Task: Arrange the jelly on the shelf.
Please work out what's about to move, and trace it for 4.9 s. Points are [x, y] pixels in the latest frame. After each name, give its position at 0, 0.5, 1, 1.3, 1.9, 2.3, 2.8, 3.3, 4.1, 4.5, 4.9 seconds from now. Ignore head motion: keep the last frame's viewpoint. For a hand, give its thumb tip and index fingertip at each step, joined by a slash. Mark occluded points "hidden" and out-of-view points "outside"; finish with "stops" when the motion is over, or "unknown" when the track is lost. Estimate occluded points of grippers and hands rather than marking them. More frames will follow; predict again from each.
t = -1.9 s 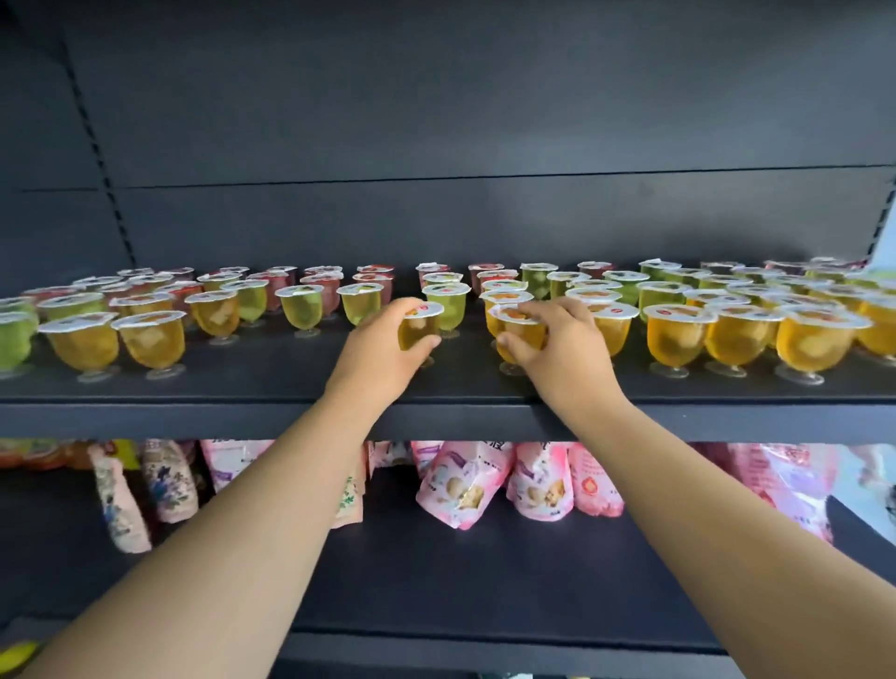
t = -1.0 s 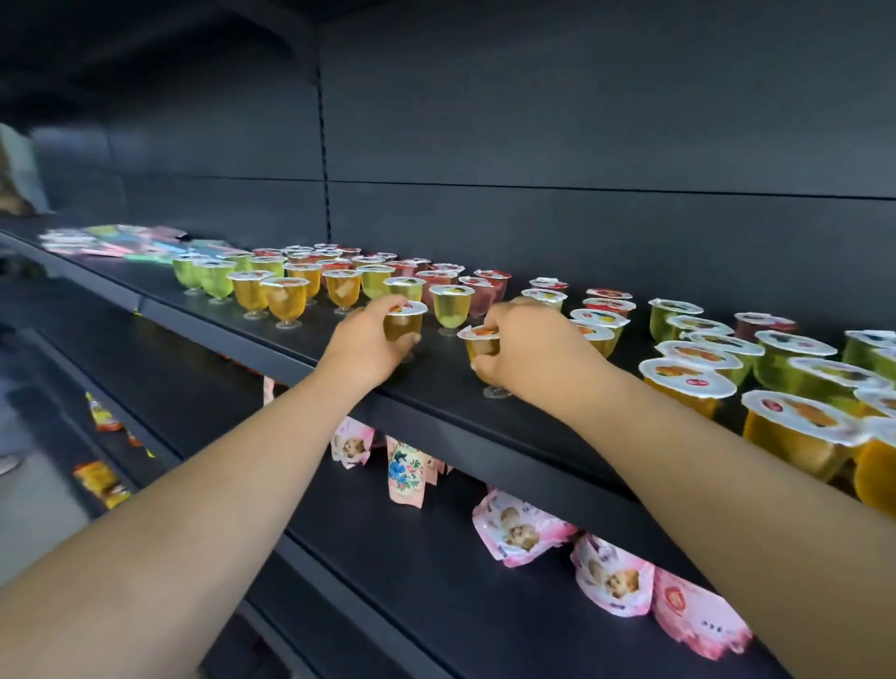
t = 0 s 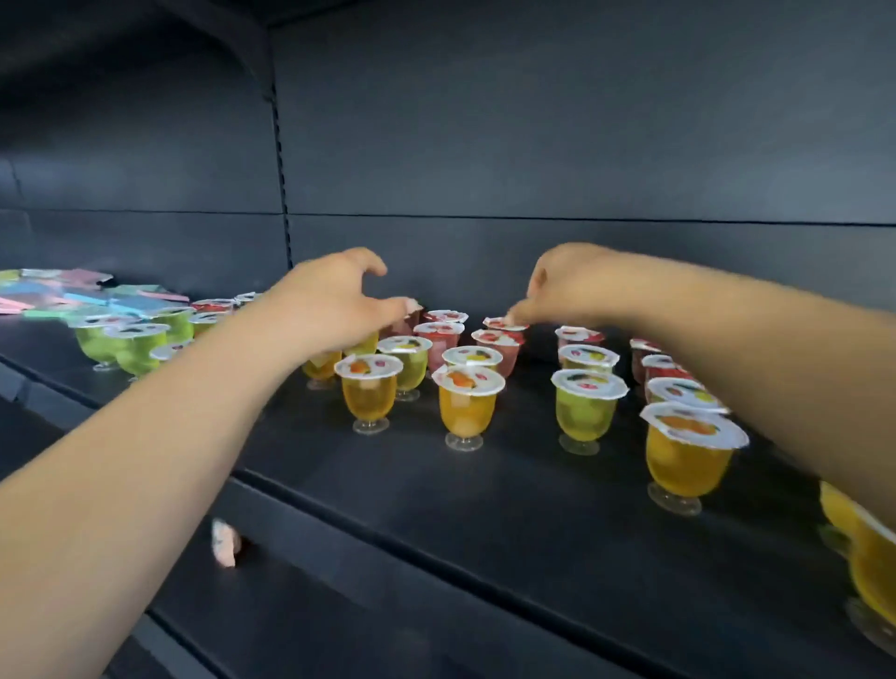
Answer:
green jelly cup: [587, 406] [587, 406] [587, 406] [587, 406] [587, 406] [587, 406] [587, 406] [587, 406] [573, 444] [436, 476] [330, 425]
orange jelly cup: [689, 452] [689, 452] [689, 452] [689, 452] [689, 452] [689, 452] [689, 452] [689, 452] [688, 483] [564, 493] [445, 453]
left hand: [417, 296]/[387, 266] [477, 302]/[455, 302] [480, 325]/[469, 305] [472, 304]/[454, 294] [598, 310]/[561, 308] [607, 339]/[571, 338] [634, 328]/[594, 333] [626, 350]/[582, 349] [573, 464]/[587, 405] [404, 537]/[444, 458] [297, 439]/[361, 391]
right hand: [497, 314]/[527, 306] [522, 318]/[507, 295] [507, 342]/[496, 320] [511, 336]/[508, 310] [653, 336]/[657, 326] [630, 348]/[683, 345] [637, 337]/[690, 344] [637, 369]/[683, 360] [683, 517]/[634, 466] [564, 543]/[515, 491] [429, 471]/[406, 421]

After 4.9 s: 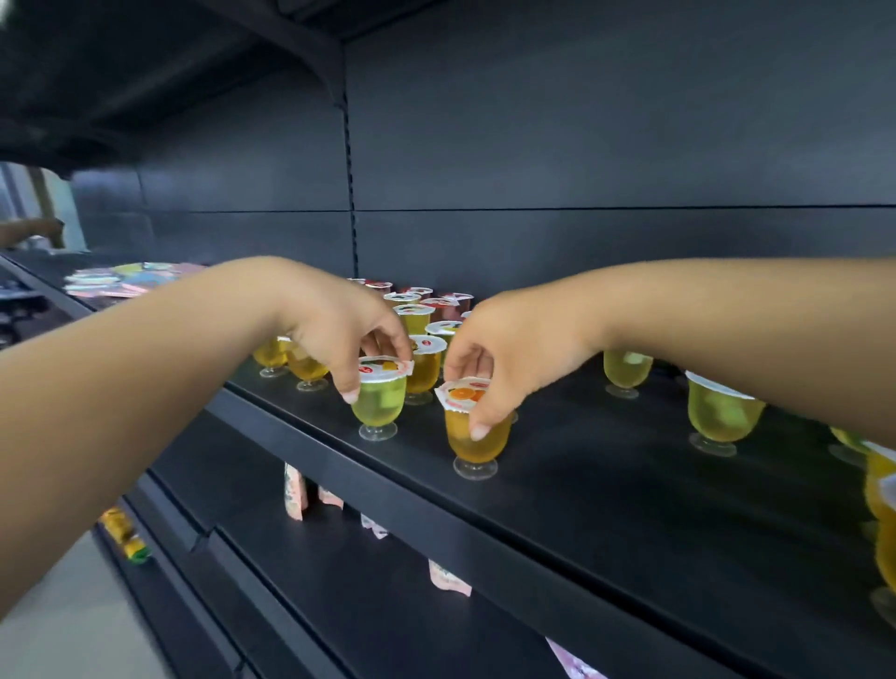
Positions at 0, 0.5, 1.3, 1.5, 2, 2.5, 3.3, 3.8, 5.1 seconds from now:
green jelly cup: [378, 393] [368, 388] [372, 384] [374, 385] [365, 380] [365, 380] hidden hidden hidden
orange jelly cup: [476, 423] [463, 421] [455, 412] [454, 411] [447, 424] [447, 424] [447, 424] [447, 424] hidden
green jelly cup: [724, 410] [724, 410] [724, 410] [724, 410] [724, 410] [714, 413] [602, 393] [594, 381] hidden
green jelly cup: outside outside outside outside outside outside [813, 433] [729, 413] [713, 411]
left hand: [350, 402]/[407, 367] [340, 389]/[400, 356] [346, 396]/[407, 346] [364, 395]/[409, 334] [525, 322]/[537, 281] [801, 395]/[714, 365] [640, 396]/[628, 360] [615, 379]/[627, 350] [843, 374]/[819, 349]
right hand: [458, 433]/[443, 392] [432, 419]/[434, 386] [418, 410]/[421, 371] [434, 416]/[425, 370] [626, 335]/[611, 298] [861, 393]/outside [754, 403]/[833, 384] [675, 382]/[755, 370] [888, 375]/outside

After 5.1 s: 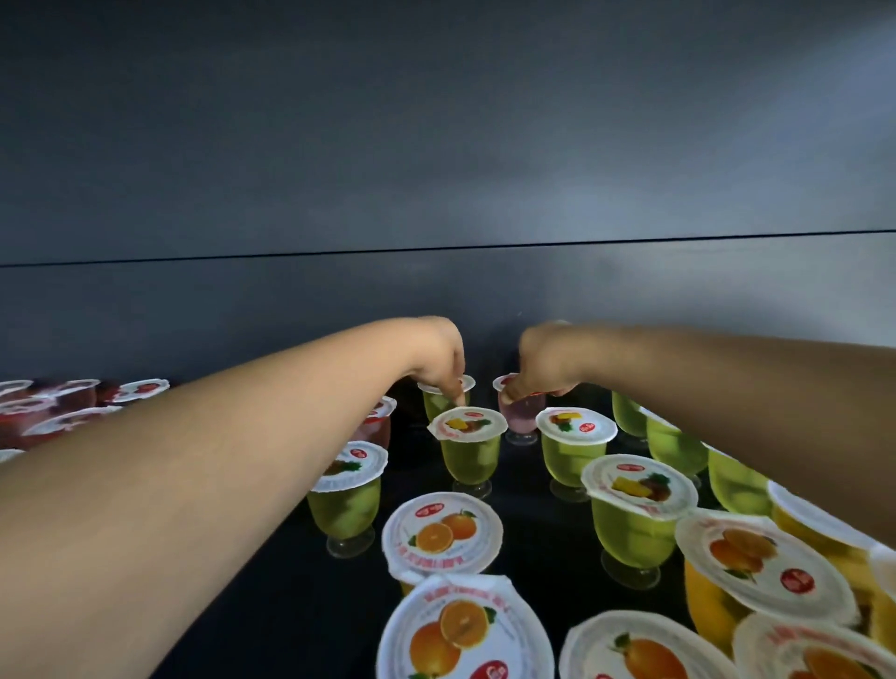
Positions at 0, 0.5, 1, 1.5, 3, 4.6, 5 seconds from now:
green jelly cup: [344, 493] [344, 493] [344, 493] [344, 493] [318, 478] [258, 551] hidden
red jelly cup: [521, 406] [510, 426] stops
green jelly cup: [575, 445] [575, 445] [575, 445] [566, 446] hidden [512, 455] [512, 455]
orange jelly cup: [441, 539] [441, 539] [441, 539] [441, 539] [434, 511] [438, 480] [438, 480]
orange jelly cup: [465, 637] [465, 637] [465, 637] [465, 637] [465, 637] [326, 659] [218, 674]
orange jelly cup: [644, 652] [644, 652] [644, 652] [644, 652] [644, 652] [644, 652] [549, 653]
left hand: [469, 401]/[458, 377] [404, 424]/[397, 396] [422, 416]/[418, 385] [483, 436]/[472, 396] [326, 491]/[333, 427] [365, 669]/[423, 556] [269, 643]/[345, 532]
right hand: [497, 394]/[543, 385] [446, 425]/[504, 425] [435, 439]/[489, 428] [537, 450]/[562, 422] [376, 497]/[423, 479] unknown

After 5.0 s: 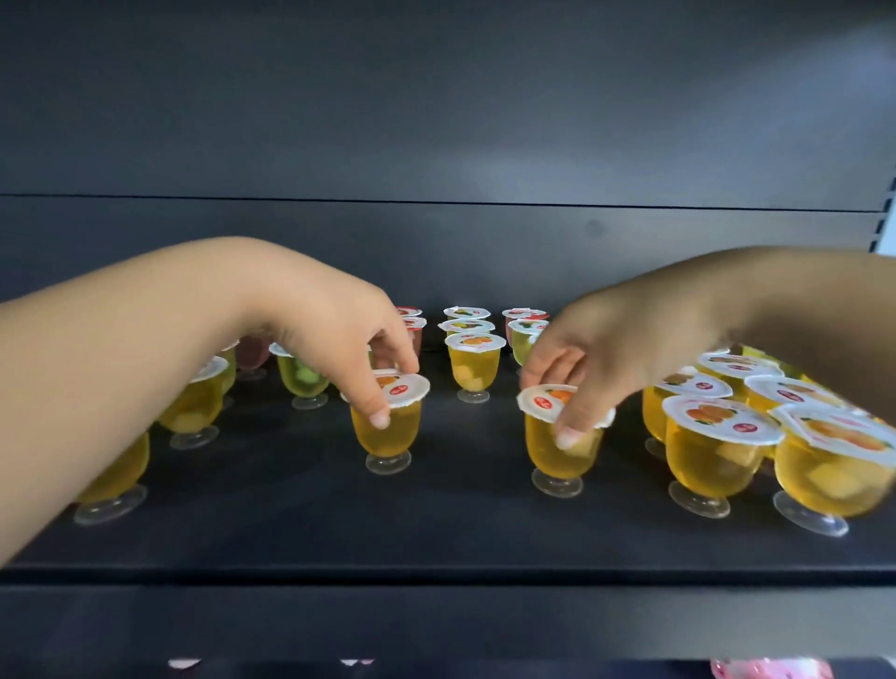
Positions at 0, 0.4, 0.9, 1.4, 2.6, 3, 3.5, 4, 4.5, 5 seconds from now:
orange jelly cup: [386, 416] [280, 401] [183, 399] [183, 399] [183, 399] [183, 399] [183, 399] [183, 399] [183, 399] hidden
orange jelly cup: [563, 434] [410, 399] [272, 396] [272, 396] [272, 396] [272, 396] [272, 396] [272, 396] [272, 396] hidden
orange jelly cup: [682, 395] [682, 395] [682, 395] [682, 395] [480, 391] [495, 387] [503, 394] [508, 387] stops
orange jelly cup: [788, 395] [788, 395] [788, 395] [788, 395] [568, 397] [582, 394] [593, 389] stops
orange jelly cup: [715, 449] [715, 449] [715, 449] [715, 449] [715, 449] [715, 449] [715, 449] [680, 415] [574, 458] [288, 461]
orange jelly cup: [832, 466] [832, 466] [832, 466] [809, 460] hidden hidden [791, 435] [803, 432] [692, 458] [433, 450]
left hand: [400, 419]/[426, 378] [293, 390]/[313, 361] [342, 363]/[349, 327] [768, 464]/[719, 378] [506, 386]/[498, 351] [513, 383]/[501, 348] [522, 371]/[499, 313] [720, 401]/[687, 356] [615, 438]/[599, 371] [315, 448]/[328, 396]
right hand: [549, 456]/[522, 422] [373, 392]/[393, 367] [386, 343]/[429, 351] [871, 458]/[827, 425] [563, 376]/[594, 375] [572, 375]/[612, 364] [601, 350]/[648, 353] [790, 414]/[747, 384] [679, 436]/[628, 407] [404, 434]/[377, 385]

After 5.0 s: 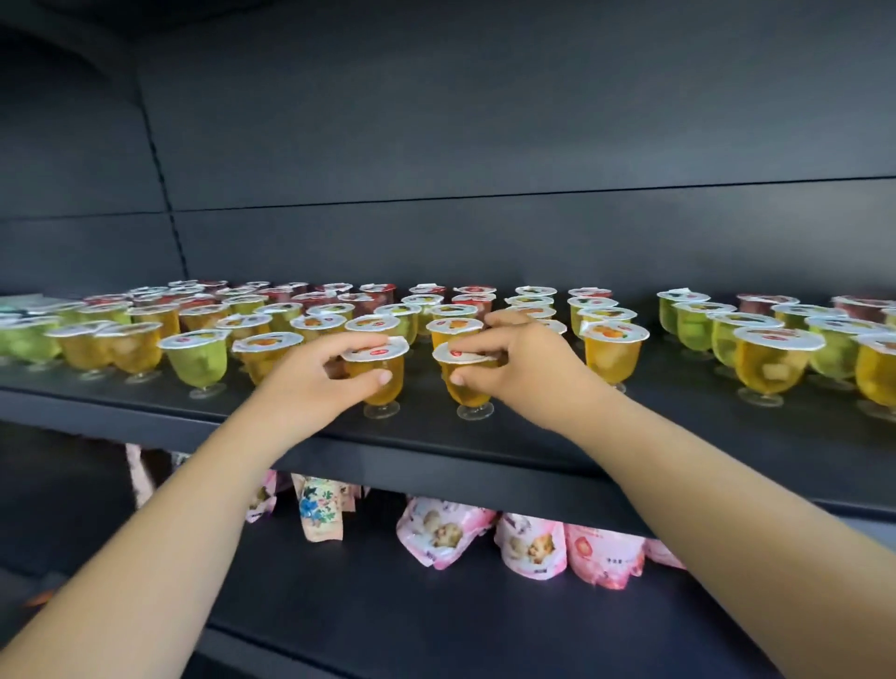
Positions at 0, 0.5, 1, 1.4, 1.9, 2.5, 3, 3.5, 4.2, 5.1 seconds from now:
orange jelly cup: [375, 372] [352, 365] [352, 364] [352, 364] [352, 364] [352, 364] [352, 364] [352, 364] [352, 364] hidden
orange jelly cup: [469, 377] [447, 367] [446, 365] [446, 365] [446, 365] [446, 365] [446, 365] [446, 365] hidden hidden
orange jelly cup: [771, 361] [771, 361] [771, 361] [771, 361] [772, 354] [642, 400] [543, 373] [544, 376] [553, 378] hidden
orange jelly cup: hidden hidden outside outside outside [754, 400] [619, 374] [626, 383] [633, 400] [633, 400]
left hand: [393, 368]/[400, 333] [367, 358]/[335, 323] [350, 353]/[328, 319] [783, 394]/[707, 347] [815, 353]/[753, 352] [671, 386]/[625, 390] [563, 363]/[529, 367] [558, 364]/[537, 372] [554, 327]/[511, 279] [745, 264]/[689, 271]
right hand: [448, 363]/[436, 331] [420, 353]/[449, 353] [484, 391]/[507, 367] outside outside [742, 382]/[773, 388] [605, 364]/[626, 366] [611, 371]/[638, 351] [709, 354]/[724, 344] [820, 270]/[820, 273]

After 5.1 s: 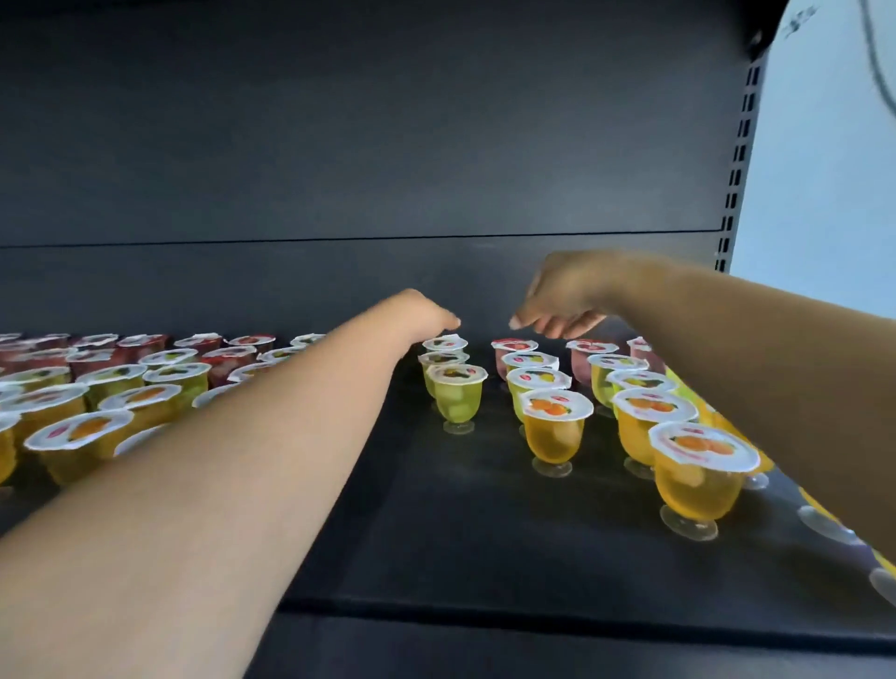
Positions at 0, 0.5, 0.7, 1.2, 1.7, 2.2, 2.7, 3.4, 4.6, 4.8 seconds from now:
green jelly cup: [458, 393] [460, 394] [462, 392] [445, 398] [429, 404] [428, 404] [419, 411] stops
green jelly cup: [441, 367] [441, 367] [441, 367] [441, 367] [435, 366] [433, 363] hidden hidden hidden [423, 408]
orange jelly cup: [554, 427] [554, 427] [554, 427] [554, 427] [554, 427] [554, 427] [554, 427] [498, 452] [427, 454] [427, 454]
green jelly cup: [536, 386] [536, 386] [536, 386] [536, 386] [536, 386] [536, 386] [536, 386] [541, 398] [376, 528] [376, 528]
left hand: [461, 318]/[428, 322] [494, 370]/[446, 350] [487, 366]/[440, 348] [473, 385]/[418, 386] [457, 388]/[409, 392] [458, 387]/[403, 397] [537, 384]/[514, 360] [540, 470]/[498, 428] [397, 323]/[373, 352] [408, 570]/[408, 388]
right hand: [510, 324]/[521, 325] [467, 347]/[420, 327] [458, 357]/[418, 348] [463, 347]/[416, 324] [450, 379]/[408, 364] [448, 377]/[409, 352] [553, 381]/[513, 374] [569, 401]/[499, 387] [448, 482]/[380, 419] [437, 440]/[418, 383]

